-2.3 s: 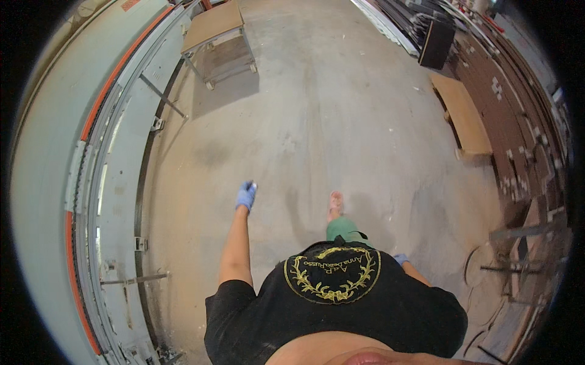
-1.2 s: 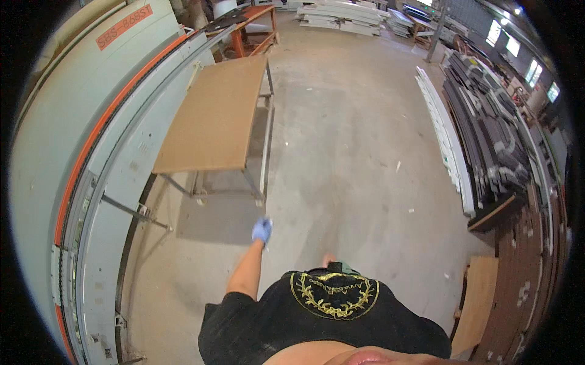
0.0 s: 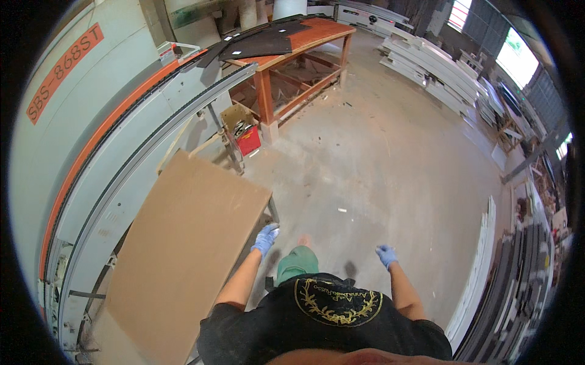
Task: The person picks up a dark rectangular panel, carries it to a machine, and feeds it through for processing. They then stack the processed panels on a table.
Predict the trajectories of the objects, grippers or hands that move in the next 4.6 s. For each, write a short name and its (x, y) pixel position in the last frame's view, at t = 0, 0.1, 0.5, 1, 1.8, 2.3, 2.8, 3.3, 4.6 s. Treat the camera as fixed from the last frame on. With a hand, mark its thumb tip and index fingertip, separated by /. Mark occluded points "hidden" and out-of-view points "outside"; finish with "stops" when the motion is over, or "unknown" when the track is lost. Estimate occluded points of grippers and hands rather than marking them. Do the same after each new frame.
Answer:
wide dark panel with white label: (261, 46) (261, 46) (261, 46) (261, 46) (263, 43) (278, 46) (291, 53) stops
long dark strip with white label: hidden hidden hidden hidden (257, 26) (252, 36) (281, 35) (275, 40) (275, 53)
long plain dark strip: hidden hidden hidden hidden (227, 54) (227, 54) (227, 54) (267, 63) (278, 62)
left hand: (278, 231)/(277, 225) (274, 204)/(273, 202) (272, 80)/(269, 81) (216, 67)/(209, 70) (270, 55)/(267, 59) (293, 47)/(294, 52) (287, 43)/(283, 44) (281, 41)/(276, 40) (286, 35)/(277, 33)
right hand: (374, 250)/(377, 247) (373, 218)/(374, 217) (373, 187)/(374, 191) (353, 93)/(353, 94) (294, 37)/(294, 33) (282, 28)/(278, 25) (321, 32)/(319, 29) (308, 30)/(304, 27) (273, 30)/(266, 26)

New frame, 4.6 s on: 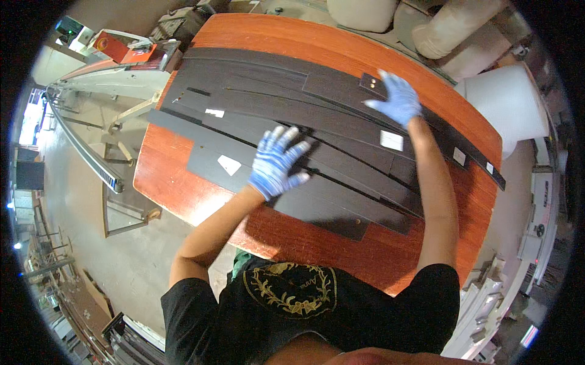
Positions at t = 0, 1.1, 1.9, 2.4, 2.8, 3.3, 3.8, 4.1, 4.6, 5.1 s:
wide dark panel with white label: (279, 196) (279, 196) (279, 196) (279, 196) (279, 196) (288, 217) (278, 220) (276, 221) (268, 225) (266, 224)
large dark rectangular panel: hidden hidden hidden hidden hidden (299, 171) (297, 170) (297, 163) (291, 167) (287, 167)
long dark strip with white label: (292, 151) (286, 157) (286, 157) (286, 157) (286, 157) (325, 180) (302, 190) (291, 189) (293, 185) (292, 183)
long plain dark strip: (274, 169) (269, 179) (269, 179) (269, 179) (269, 179) (300, 193) (279, 197) (273, 197) (272, 196) (267, 193)
dark strip with two dots and label: (416, 114) (393, 118) (371, 99) (362, 92) (357, 95) (400, 170) (387, 156) (374, 144) (358, 130) (359, 134)
narrow dark strip with end label: (471, 148) (434, 120) (420, 113) (414, 114) (405, 125) (414, 172) (417, 224) (417, 209) (402, 208) (399, 221)
medium dark slat with white label: (315, 114) (315, 114) (315, 114) (315, 114) (315, 114) (331, 169) (320, 171) (314, 169) (312, 174) (315, 175)
dark slat with label and white mark: (361, 102) (336, 105) (330, 104) (308, 94) (274, 88) (339, 130) (321, 126) (311, 124) stops
left hand: (310, 176)/(309, 143) (315, 111)/(314, 80) (285, 94)/(267, 83) (244, 70)/(224, 69) (202, 172)/(181, 173) (269, 203)/(252, 196) (253, 207)/(247, 202) (243, 201)/(241, 198) (238, 199)/(250, 199) (233, 204)/(254, 202)
right hand: (367, 106)/(381, 73) (315, 79)/(324, 63) (376, 97)/(390, 91) (370, 97)/(382, 86) (344, 89)/(362, 83) (405, 176)/(415, 170) (376, 156)/(389, 152) (360, 140)/(378, 135) (344, 126)/(365, 113) (356, 131)/(372, 122)

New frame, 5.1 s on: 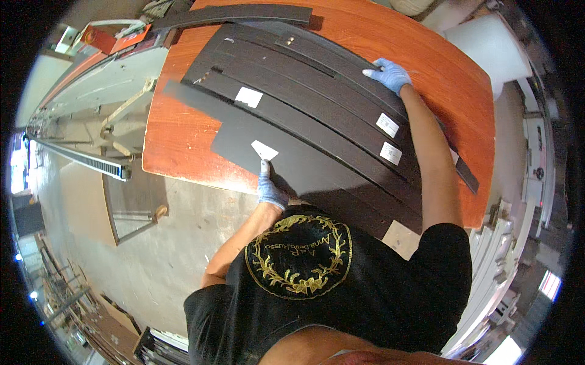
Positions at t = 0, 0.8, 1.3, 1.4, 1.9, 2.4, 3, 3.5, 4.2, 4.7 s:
wide dark panel with white label: (297, 173) (308, 168) (309, 167) (310, 166) (309, 176) (265, 162) stops
large dark rectangular panel: (311, 109) (324, 106) (324, 104) (326, 103) (324, 109) (333, 111) (345, 119) (331, 97) stops
long dark strip with white label: (311, 132) (317, 144) (320, 138) (323, 136) (324, 133) (316, 133) (316, 133) hidden hidden hidden
long plain dark strip: (288, 146) (297, 152) (301, 151) (303, 150) (305, 152) (296, 146) (296, 146) (296, 146) hidden hidden
dark strip with two dots and label: (366, 78) (399, 112) (396, 106) (399, 103) (398, 106) (388, 136) (387, 135) hidden hidden hidden
narrow dark strip with end label: (434, 126) (447, 138) (441, 138) (440, 138) (433, 138) (426, 190) (428, 193) hidden hidden hidden
medium dark slat with white label: (338, 114) (332, 120) (333, 117) (335, 116) (334, 111) (363, 169) (375, 192) stops
dark slat with label and white mark: (315, 75) (317, 81) (316, 80) (316, 80) (319, 70) (324, 98) (317, 158) (326, 163) (299, 164) (296, 169)
long plain dark slat: (238, 13) (338, 31) (347, 34) (343, 35) (313, 73) (326, 76) (325, 80) (373, 148) (352, 144) (345, 142)
left hand: (261, 159)/(279, 156) (256, 159)/(275, 161) (256, 157)/(275, 161) (258, 156)/(278, 159) (270, 154)/(267, 157) (321, 118)/(323, 84) (320, 178)/(346, 173) (323, 165)/(348, 143) (305, 188)/(335, 177) (314, 196)/(334, 190)
right hand: (365, 72)/(376, 66) (393, 112)/(397, 74) (398, 116)/(396, 76) (399, 115)/(397, 75) (407, 128)/(403, 88) (403, 189)/(406, 141) (425, 198)/(430, 159) (397, 154)/(391, 127) (368, 139)/(368, 128) (366, 167)/(369, 135)

